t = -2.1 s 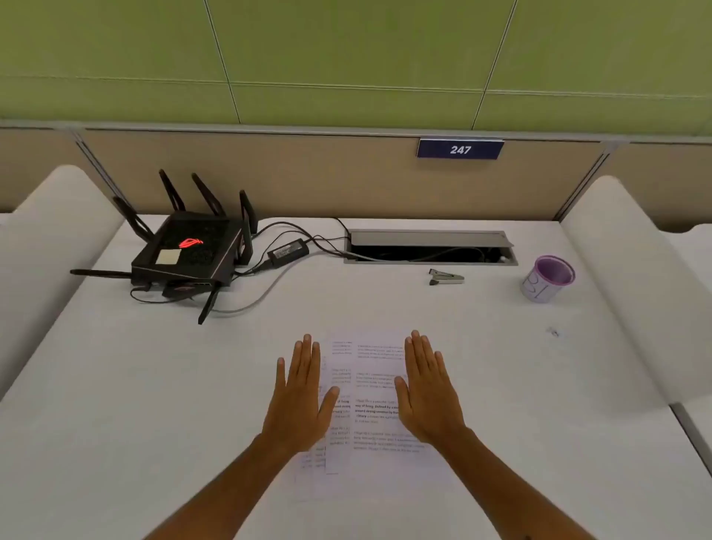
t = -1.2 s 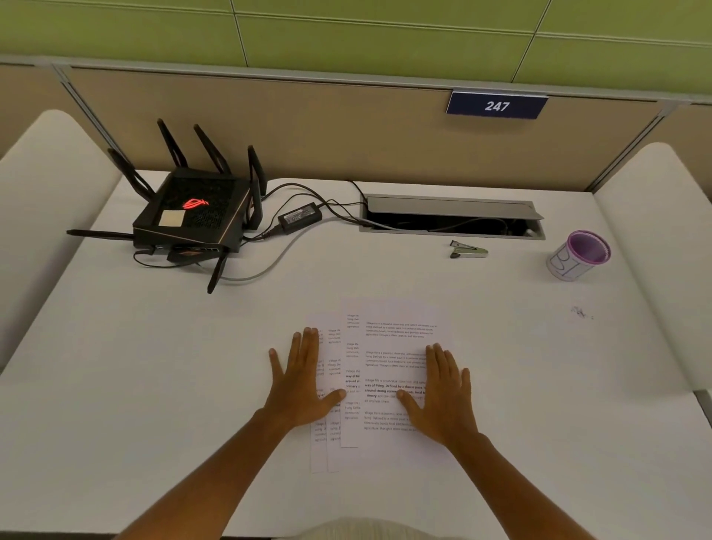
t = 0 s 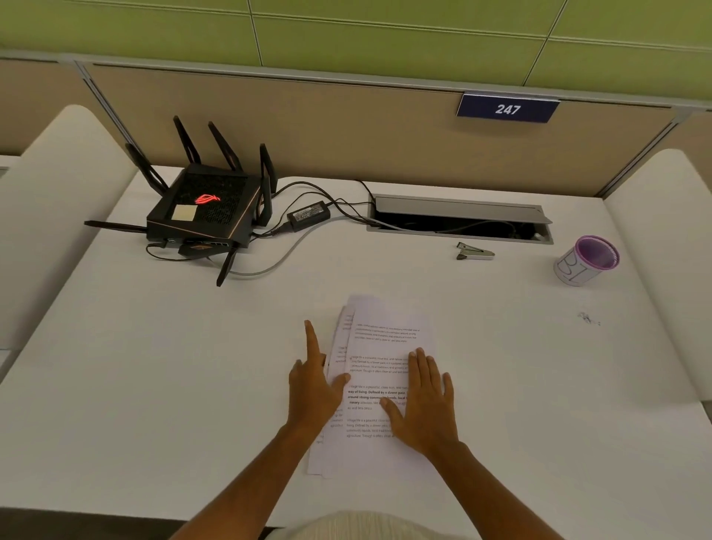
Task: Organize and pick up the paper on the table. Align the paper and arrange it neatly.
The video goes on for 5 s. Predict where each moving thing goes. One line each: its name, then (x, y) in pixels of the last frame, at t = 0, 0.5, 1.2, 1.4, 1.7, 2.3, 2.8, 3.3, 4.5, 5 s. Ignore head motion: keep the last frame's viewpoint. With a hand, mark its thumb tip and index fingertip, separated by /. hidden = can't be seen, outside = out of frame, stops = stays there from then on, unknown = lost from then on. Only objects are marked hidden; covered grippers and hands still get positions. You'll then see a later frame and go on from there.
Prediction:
stack of printed paper sheets: (378, 383) (390, 377) (408, 334) (414, 336) (410, 337) (365, 318) (379, 331) (395, 320) (374, 340) (403, 337)
left hand: (352, 372)/(306, 322) (346, 369)/(340, 347) (365, 335)/(358, 318) (373, 334)/(354, 311) (375, 341)/(349, 313) (333, 329)/(331, 319) (312, 337)/(304, 320) (338, 324)/(325, 312) (331, 358)/(323, 346) (342, 361)/(334, 340)
right hand: (383, 398)/(414, 356) (420, 378)/(452, 350) (441, 343)/(448, 327) (441, 346)/(456, 322) (438, 351)/(447, 330) (441, 361)/(439, 346) (443, 353)/(446, 340) (467, 331)/(465, 321) (443, 357)/(437, 344) (438, 339)/(437, 323)

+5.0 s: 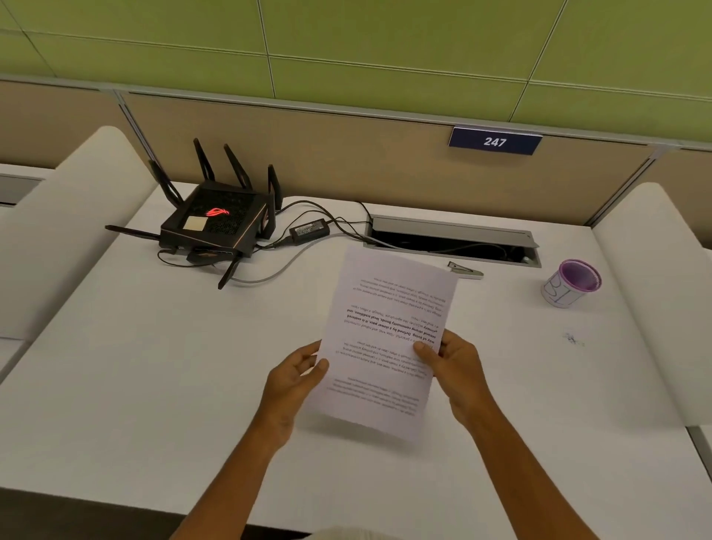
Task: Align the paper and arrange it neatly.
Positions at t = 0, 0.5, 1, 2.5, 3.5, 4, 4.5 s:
stack of printed paper sheets: (384, 340) (389, 335) (390, 344) (361, 356) (363, 363) (356, 394) (379, 394)
left hand: (326, 359)/(321, 341) (355, 332)/(348, 314) (356, 346)/(353, 336) (304, 357)/(304, 347) (303, 365)/(307, 348) (330, 342)/(340, 340) (347, 341)/(355, 349)
right hand: (418, 344)/(417, 329) (417, 347)/(417, 334) (414, 356)/(415, 343) (416, 371)/(418, 362) (401, 316)/(397, 318) (376, 335)/(375, 334) (397, 315)/(400, 318)

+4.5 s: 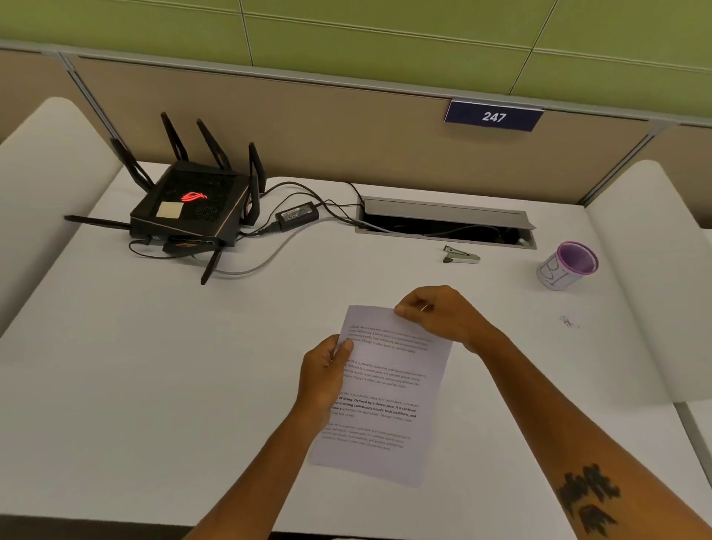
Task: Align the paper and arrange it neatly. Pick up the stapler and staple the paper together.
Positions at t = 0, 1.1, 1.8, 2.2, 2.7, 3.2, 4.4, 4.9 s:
stack of printed paper sheets: (383, 392) (386, 398) (350, 406) (335, 400) (324, 398) (326, 399) (331, 387) (349, 368)
small silver stapler: (461, 256) (449, 267) (392, 314) (374, 313) (368, 310) (369, 312) (393, 280) (370, 323)
left hand: (348, 338)/(356, 345) (355, 348)/(365, 349) (342, 342)/(346, 352) (334, 335)/(337, 345) (331, 332)/(328, 347) (331, 333)/(326, 347) (323, 327)/(328, 338) (345, 318)/(349, 308)
right hand: (399, 308)/(402, 311) (439, 270)/(440, 260) (380, 327)/(375, 304) (361, 327)/(357, 305) (356, 324)/(353, 307) (357, 325)/(353, 309) (379, 292)/(386, 267) (348, 312)/(355, 313)

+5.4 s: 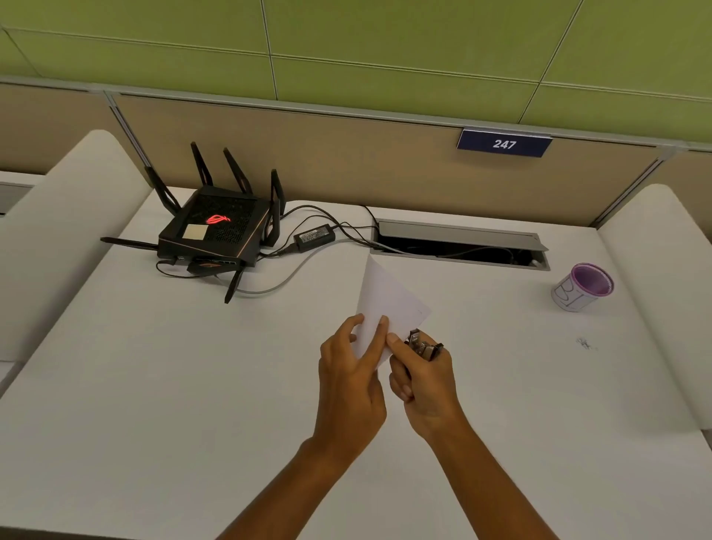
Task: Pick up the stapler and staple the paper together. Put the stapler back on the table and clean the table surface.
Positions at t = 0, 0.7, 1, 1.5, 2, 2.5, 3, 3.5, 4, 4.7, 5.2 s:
stack of printed paper sheets: (384, 317) (379, 318) (363, 353) (372, 347) (366, 321) (361, 308) stops
small silver stapler: (424, 346) (429, 347) (451, 353) (445, 360) (423, 319) (409, 303) (408, 301) (430, 296) (470, 285) (477, 277) (484, 279)
left hand: (387, 366)/(380, 320) (362, 367)/(341, 325) (327, 354)/(327, 332) (342, 340)/(339, 322) (337, 311)/(330, 296) (335, 303)/(327, 288) (334, 304)/(322, 283) (334, 314)/(320, 293) (361, 348)/(346, 318) (383, 348)/(361, 319) (408, 344)/(381, 313)
right hand: (391, 336)/(389, 342) (393, 338)/(392, 350) (415, 346)/(425, 335) (416, 357)/(422, 355) (400, 322)/(410, 324) (384, 311)/(400, 308) (383, 310)/(401, 304) (420, 303)/(427, 290) (470, 295)/(470, 277) (483, 286)/(476, 273) (486, 311)/(502, 287)

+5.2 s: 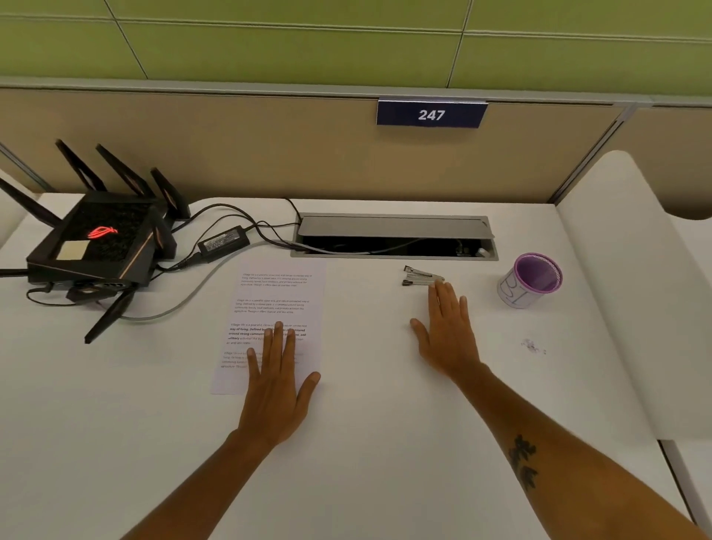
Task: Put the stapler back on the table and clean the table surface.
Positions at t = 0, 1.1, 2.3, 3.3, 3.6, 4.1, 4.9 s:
small paper scraps: (532, 346) (532, 346) (532, 346) (519, 342) (519, 348) (536, 348) (543, 272)
left hand: (314, 372)/(288, 333) (379, 418)/(360, 368) (384, 405)/(368, 366) stops
right hand: (417, 319)/(436, 288) (491, 408)/(519, 377) (534, 370)/(530, 331) (526, 357)/(519, 340) (541, 364)/(526, 353) (540, 353)/(532, 345) (549, 269)/(550, 264)

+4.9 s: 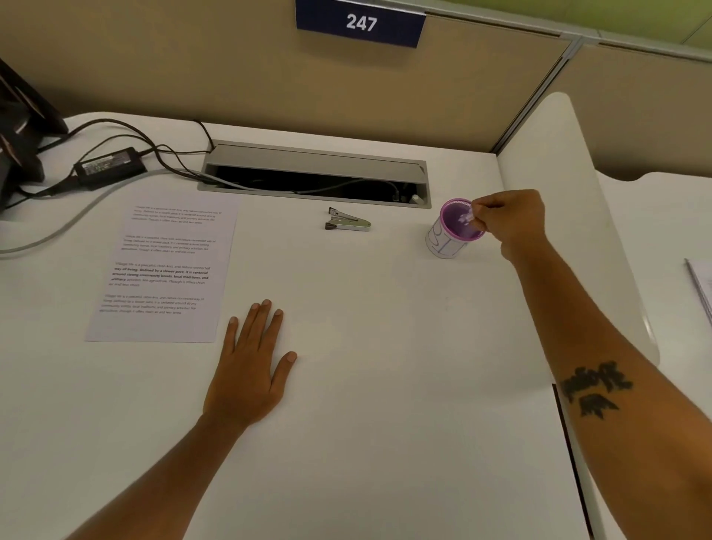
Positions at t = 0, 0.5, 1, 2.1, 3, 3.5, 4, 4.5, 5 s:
right hand: (473, 214)/(475, 209) (475, 209)/(474, 205) (456, 305)/(473, 282) (441, 311)/(460, 289) (443, 303)/(444, 301) (453, 304)/(447, 305) (486, 270)/(473, 273) (474, 210)/(477, 210) (489, 235)/(487, 231)

